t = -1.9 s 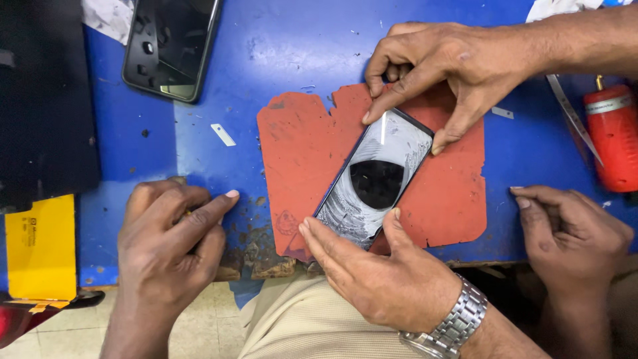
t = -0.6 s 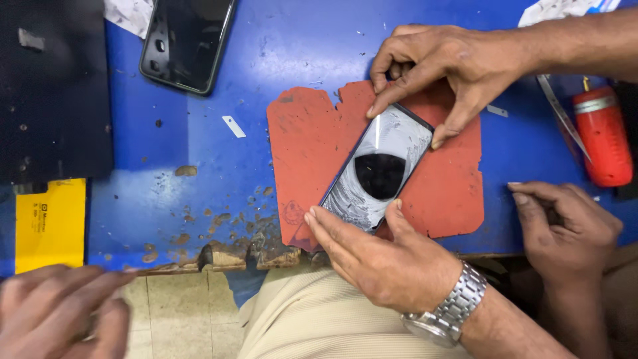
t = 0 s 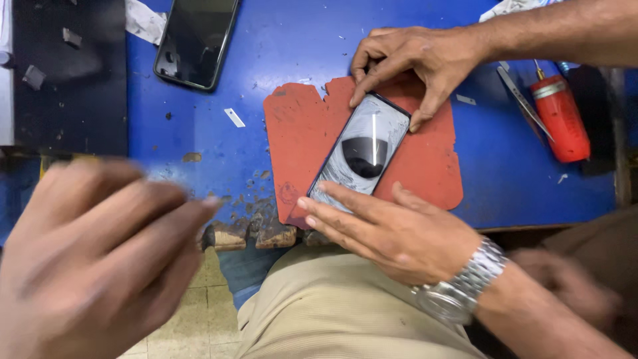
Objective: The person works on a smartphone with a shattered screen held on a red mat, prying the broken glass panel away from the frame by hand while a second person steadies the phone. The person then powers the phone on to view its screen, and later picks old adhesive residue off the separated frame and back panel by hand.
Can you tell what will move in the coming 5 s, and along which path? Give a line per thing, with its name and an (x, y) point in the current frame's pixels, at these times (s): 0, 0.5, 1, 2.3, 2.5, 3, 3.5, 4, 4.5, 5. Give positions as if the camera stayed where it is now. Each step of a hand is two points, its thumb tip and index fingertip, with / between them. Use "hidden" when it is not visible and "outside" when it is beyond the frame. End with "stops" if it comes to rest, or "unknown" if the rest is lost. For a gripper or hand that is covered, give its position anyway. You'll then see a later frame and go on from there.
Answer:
red rubber mat: (415, 165) (415, 165) (415, 165) (399, 144) (401, 139) stops
clear spool of cutting wire: hidden (383, 120) (342, 163) (336, 197) (291, 138) (298, 106) (284, 96) (278, 98) (271, 100) hidden
left hand: (185, 238)/(201, 205) (440, 123)/(419, 102) (373, 162)/(382, 121) (336, 191)/(327, 173) (287, 147)/(269, 109) (291, 110)/(294, 83) (304, 132)/(299, 90) (280, 125)/(290, 87) (278, 129)/(291, 91) (295, 138)/(290, 125)
right hand: (383, 228)/(306, 210) (484, 151)/(461, 167) (548, 124)/(526, 141) (408, 108)/(394, 118) (458, 91)/(447, 101) (415, 94)/(412, 85) (400, 81)/(395, 72) (402, 85)/(398, 75) (408, 89)/(409, 79) (430, 130)/(427, 121)

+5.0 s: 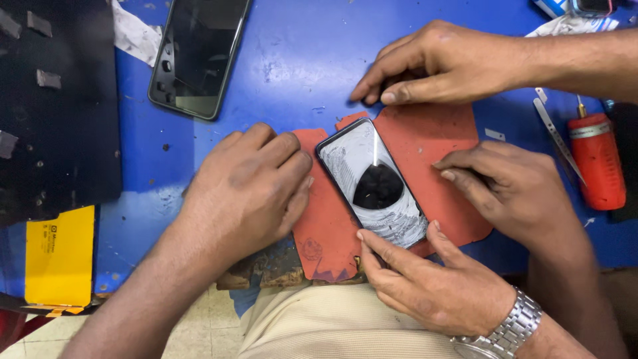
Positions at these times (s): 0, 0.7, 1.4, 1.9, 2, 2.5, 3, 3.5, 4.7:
smartphone with shattered screen: (372, 185) (372, 185) (372, 185) (372, 185) (372, 185) (372, 185) (372, 185) (372, 185) (354, 182)
clear spool of cutting wire: hidden hidden hidden hidden hidden hidden hidden (291, 201) (289, 239)
left hand: (303, 186)/(298, 172) (290, 208)/(292, 187) (279, 215)/(281, 198) (227, 227)/(231, 208) (235, 226)/(237, 210) (270, 225)/(271, 206) (267, 221)/(271, 204) (310, 225)/(309, 188) (306, 249)/(298, 205)
right hand: (451, 173)/(449, 162) (462, 180)/(458, 170) (353, 153)/(326, 133) (347, 155)/(320, 137) (349, 154)/(322, 136) (348, 156)/(322, 136) (394, 281)/(369, 257) (405, 273)/(374, 250) (346, 222)/(381, 166)

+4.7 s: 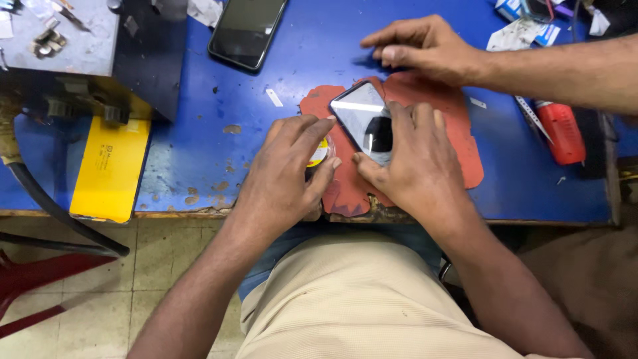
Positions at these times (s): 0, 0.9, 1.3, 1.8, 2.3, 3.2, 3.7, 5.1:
smartphone with shattered screen: (369, 125) (492, 189) (506, 210) (534, 256) (505, 305) hidden hidden hidden
left hand: (332, 163)/(329, 120) (484, 206)/(480, 172) (504, 200)/(502, 191) (552, 246)/(546, 232) (508, 207)/(520, 169) (386, 190)/(437, 195) (384, 195)/(432, 197) outside
right hand: (361, 160)/(391, 109) (462, 223)/(545, 170) (498, 239)/(545, 197) (563, 274)/(513, 244) (524, 309)/(499, 283) (411, 125)/(422, 115) (405, 140)/(415, 131) (472, 239)/(472, 229)

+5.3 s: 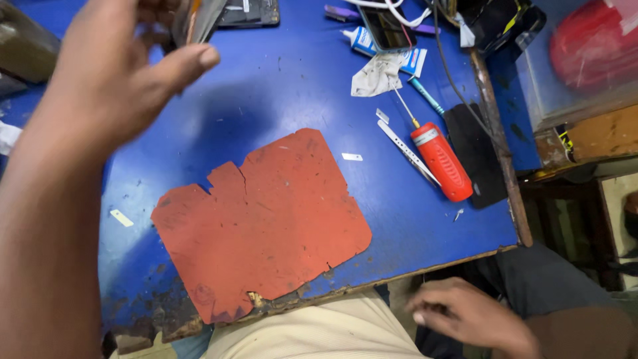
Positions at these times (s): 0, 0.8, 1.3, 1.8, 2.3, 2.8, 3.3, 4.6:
phone frame with silver plate: (196, 20) (268, 239) (252, 241) (246, 238) (246, 241) (173, 252) (209, 234) (200, 213)
small metal blade: (352, 157) (352, 157) (352, 157) (352, 157) (352, 157) (350, 174) (353, 176) (224, 175)
left hand: (215, 64)/(184, 7) (245, 298)/(222, 193) (194, 275)/(138, 212) (213, 289)/(163, 214) (218, 287)/(168, 222) (120, 230)/(154, 184) (195, 196)/(194, 160) (184, 218)/(162, 164)
right hand: (419, 316)/(410, 305) (297, 280)/(302, 230) (286, 272)/(284, 224) (382, 159)/(381, 152) (376, 151)/(376, 145) (349, 180)/(354, 169) (344, 178)/(347, 173) (223, 177)/(218, 170)

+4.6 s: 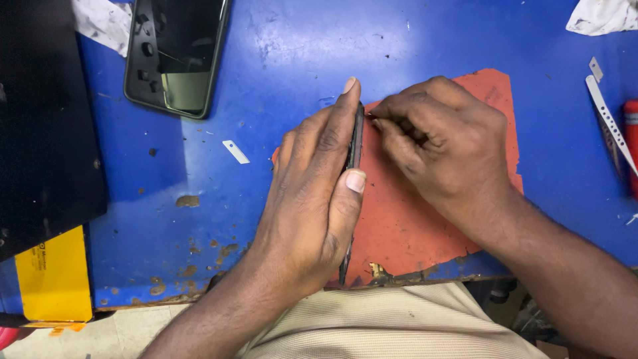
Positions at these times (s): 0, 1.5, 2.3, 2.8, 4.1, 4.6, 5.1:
phone frame with silver plate: (354, 165) (356, 163) (356, 163) (354, 195) stops
small metal blade: (369, 115) (368, 120) (367, 124) (365, 146) (366, 146) (365, 174) (364, 171)
right hand: (383, 120)/(383, 110) (382, 125)/(382, 114) (382, 132)/(381, 123) (380, 147)/(382, 137) (379, 161)/(379, 149) (378, 174)/(378, 163) (376, 184)/(375, 172)

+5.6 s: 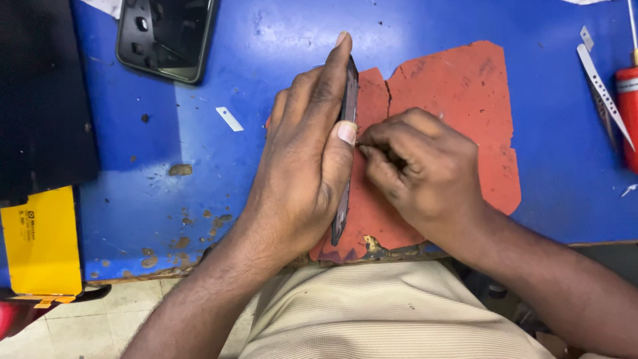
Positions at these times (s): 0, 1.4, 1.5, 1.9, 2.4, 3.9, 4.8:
phone frame with silver plate: (348, 153) (349, 155) (348, 154) (348, 152) (348, 154) (349, 157) (351, 217)
small metal blade: (358, 146) (353, 185) (353, 185) (354, 179) (350, 212) (363, 202) (371, 190)
left hand: (344, 125)/(336, 36) (346, 126)/(334, 48) (346, 127)/(335, 47) (345, 126)/(334, 52) (346, 125)/(335, 51) (341, 131)/(338, 45) (396, 284)/(352, 130)
right hand: (370, 157)/(370, 144) (366, 189)/(366, 178) (366, 186)/(366, 176) (367, 192)/(366, 182) (364, 214)/(363, 204) (383, 206)/(377, 203) (390, 185)/(383, 181)

